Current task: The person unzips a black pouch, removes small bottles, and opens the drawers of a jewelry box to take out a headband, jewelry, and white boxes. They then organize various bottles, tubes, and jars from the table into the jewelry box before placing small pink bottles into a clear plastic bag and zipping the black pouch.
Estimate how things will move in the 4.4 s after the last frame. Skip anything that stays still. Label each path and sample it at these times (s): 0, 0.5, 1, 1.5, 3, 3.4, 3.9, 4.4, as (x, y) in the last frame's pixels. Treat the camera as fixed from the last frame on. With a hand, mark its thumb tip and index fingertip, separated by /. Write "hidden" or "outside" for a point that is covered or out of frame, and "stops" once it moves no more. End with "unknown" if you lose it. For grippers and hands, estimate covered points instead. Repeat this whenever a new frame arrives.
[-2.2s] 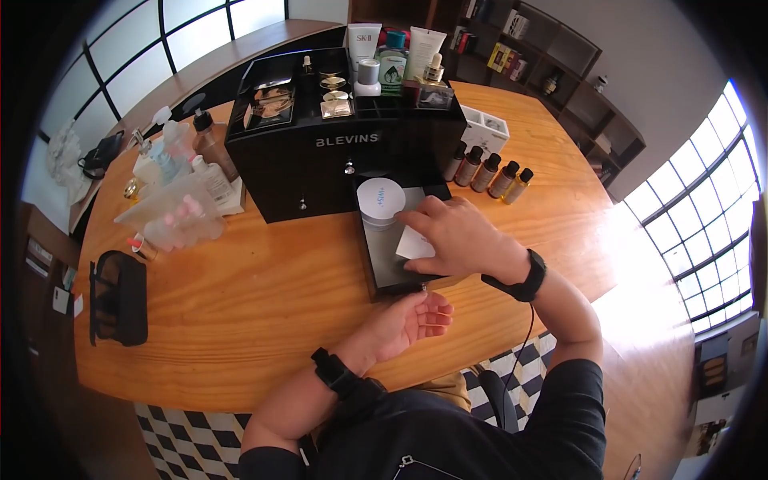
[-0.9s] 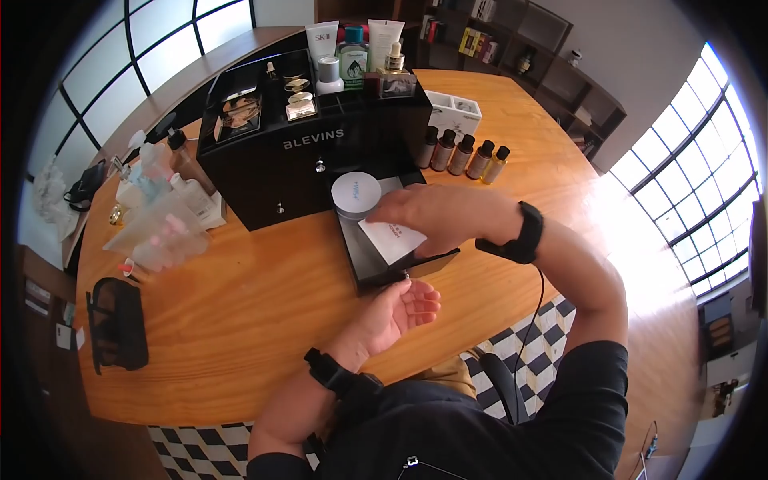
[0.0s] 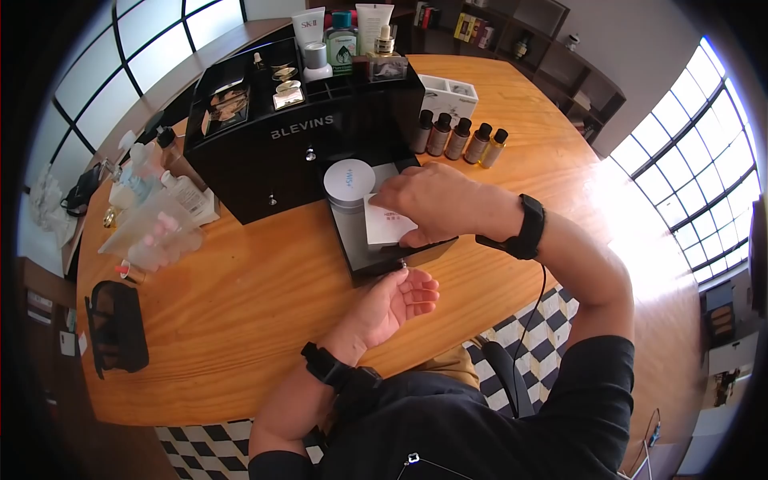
white square box: (390, 222) (391, 213) (386, 204) (386, 204) hidden hidden hidden hidden
black jewelry box drawer: (384, 250) (384, 250) (380, 232) (369, 189) (365, 169) stops
black mesh zip pouch: (119, 326) (119, 326) (119, 326) (119, 326) (159, 355) (455, 358) (429, 206) (428, 226)
left hand: (403, 270)/(426, 278) (396, 264)/(425, 269) (384, 253)/(417, 257) (374, 247)/(399, 244) (184, 402)/(173, 392) (379, 413)/(402, 401) (391, 253)/(406, 241) (360, 235)/(358, 210)
right hand: (415, 237)/(386, 203) (411, 225)/(396, 198) (411, 293)/(408, 272) (382, 234)/(372, 206) (478, 160)/(476, 163) (489, 157)/(487, 163) (497, 157)/(495, 160) (506, 162)/(512, 158)

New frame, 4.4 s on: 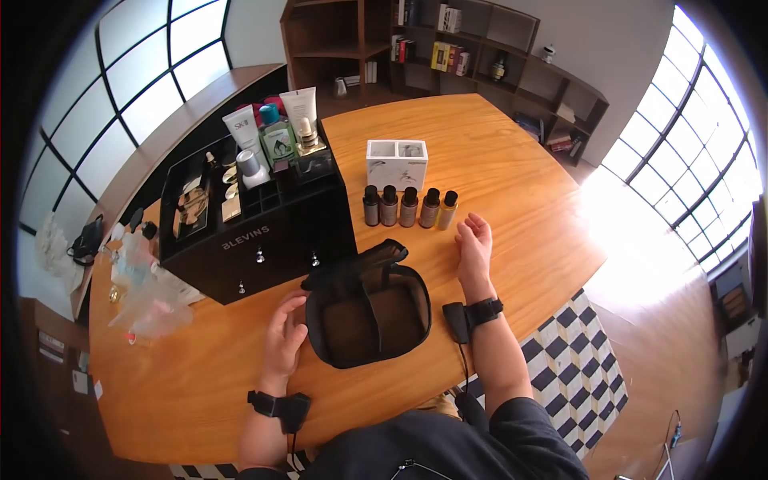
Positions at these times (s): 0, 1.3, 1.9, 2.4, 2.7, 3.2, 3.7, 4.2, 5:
black mesh zip pouch: (367, 312) (338, 323) (340, 320) (349, 317) stops
small yellow bottle with black cap: (448, 210) (361, 317) stops
small amber bottle with grey label: (430, 208) (430, 208) (430, 208) (430, 208) (433, 215) (386, 299) (376, 310) stops
left hand: (305, 327)/(305, 303) (289, 303)/(291, 293) stops
right hand: (460, 223)/(469, 214) (357, 316)/(349, 287) (378, 315)/(374, 304) (430, 206)/(430, 183) (435, 208)/(437, 192) (385, 282)/(376, 264) (378, 293)/(370, 278) (400, 224)/(398, 214) (423, 208)/(423, 184)

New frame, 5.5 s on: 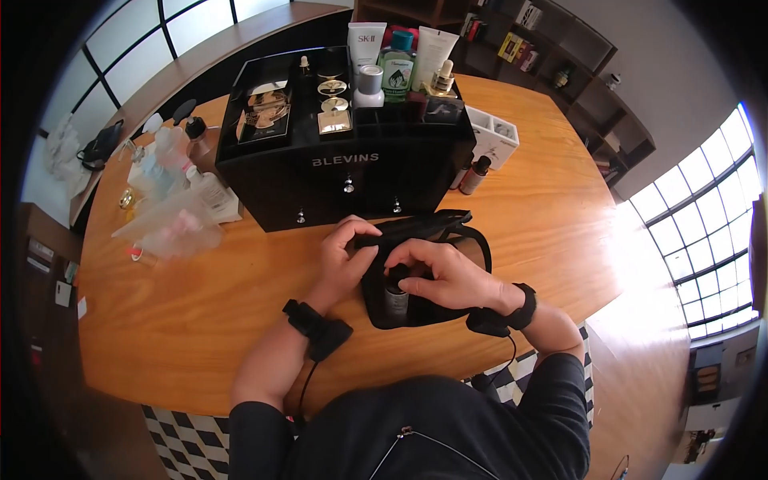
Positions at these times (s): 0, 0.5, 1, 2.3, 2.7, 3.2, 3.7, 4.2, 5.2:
small reddish-brown bottle with grey label: (474, 175) (474, 175) (474, 175) (477, 226) (494, 231) (481, 217) (478, 230) (472, 238) (483, 248)
right hand: (406, 287)/(392, 263) (414, 303)/(402, 284) (486, 171)/(489, 152) (516, 183)/(500, 171) (523, 179)/(500, 174) (510, 170)/(474, 158) (508, 183)/(465, 158) (500, 195)/(465, 167) (487, 242)/(479, 190)

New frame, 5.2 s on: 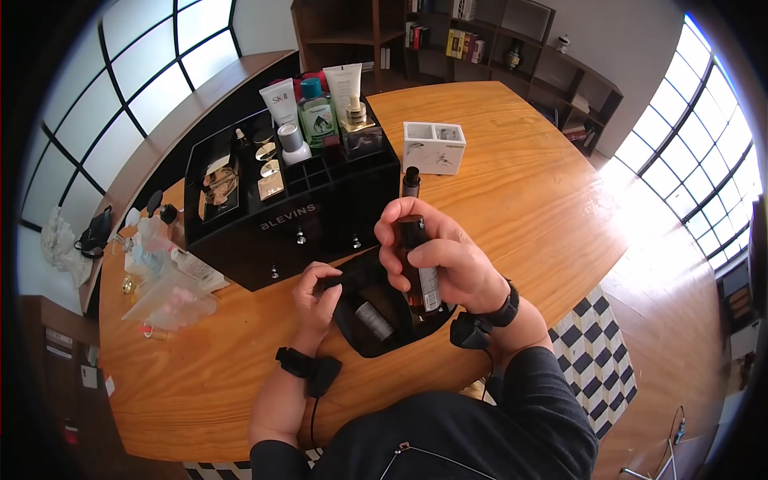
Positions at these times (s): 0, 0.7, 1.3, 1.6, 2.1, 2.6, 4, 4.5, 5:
small reddish-brown bottle with grey label: (420, 266) (439, 268) (424, 261) (434, 267) (385, 293) (386, 314) stops
small dark bottle with grey label: (410, 184) (410, 184) (410, 184) (410, 184) (410, 184) (410, 184) (412, 201) (477, 172) (463, 207)
right hand: (412, 262)/(389, 216) (460, 265)/(418, 201) (423, 203)/(394, 206) (433, 204)/(391, 215) (359, 290)/(343, 273) (368, 310)/(361, 292) (424, 199)/(424, 188) (509, 142)/(501, 129) (486, 154)/(469, 150)

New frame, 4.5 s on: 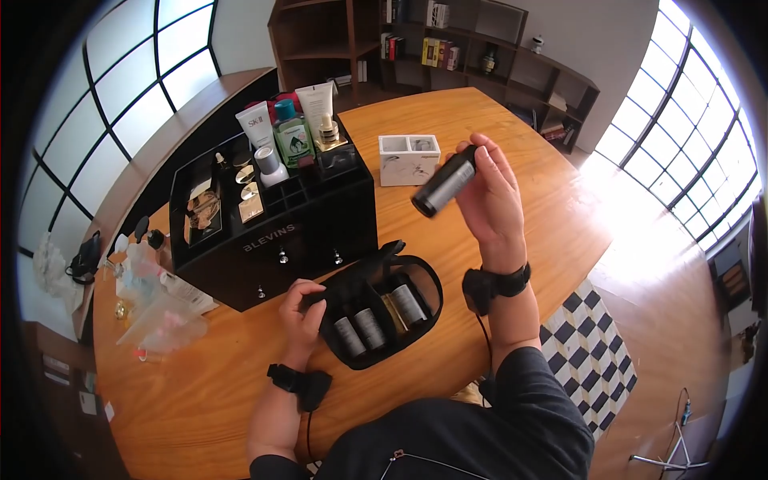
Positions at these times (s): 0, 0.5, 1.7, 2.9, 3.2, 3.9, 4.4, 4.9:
black mesh zip pouch: (379, 310) (379, 309) (380, 310) (368, 315) (371, 314) (375, 315) (378, 325) (394, 352)
small dark bottle with grey label: (445, 182) (430, 218) (425, 216) (357, 317) (353, 328) (357, 344) stops
left hand: (322, 304)/(321, 292) (322, 304)/(321, 292) (321, 304)/(321, 292) (323, 302)/(322, 290) (324, 302)/(323, 290) (326, 319)/(320, 306) (334, 319)/(333, 292) (332, 358)/(340, 348)
right hand: (478, 149)/(469, 137) (453, 164)/(437, 161) (433, 181)/(406, 165) (351, 306)/(332, 282) (348, 308)/(334, 291) (419, 269)/(433, 279) (409, 277)/(405, 266) (430, 279)/(416, 277)

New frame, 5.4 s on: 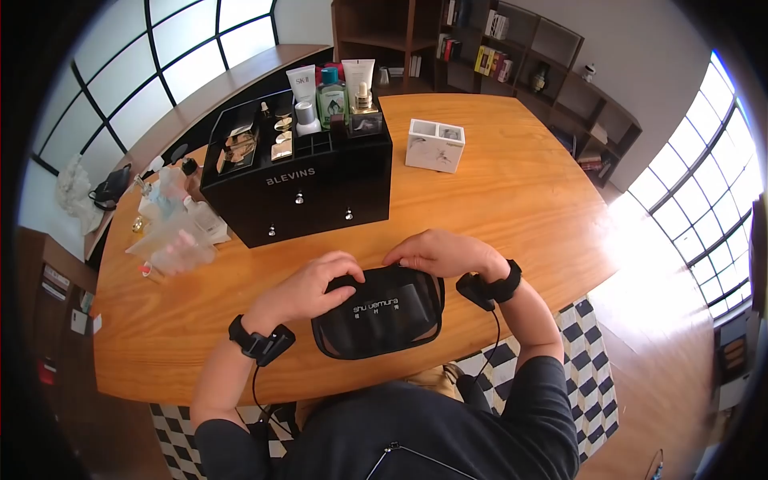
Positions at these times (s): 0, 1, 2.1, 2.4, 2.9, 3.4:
black mesh zip pouch: (378, 312) (382, 308) (380, 306) (365, 292) (350, 295) (354, 309)
left hand: (350, 289)/(356, 278) (395, 263)/(391, 260) (404, 254)/(405, 252) (373, 233)/(372, 232) (364, 233)/(367, 230) (396, 258)/(398, 261)
right hand: (403, 266)/(390, 263) (409, 248)/(410, 246) (432, 256)/(430, 249) (437, 268)/(433, 261) (415, 293)/(418, 289) (409, 296)/(412, 292)

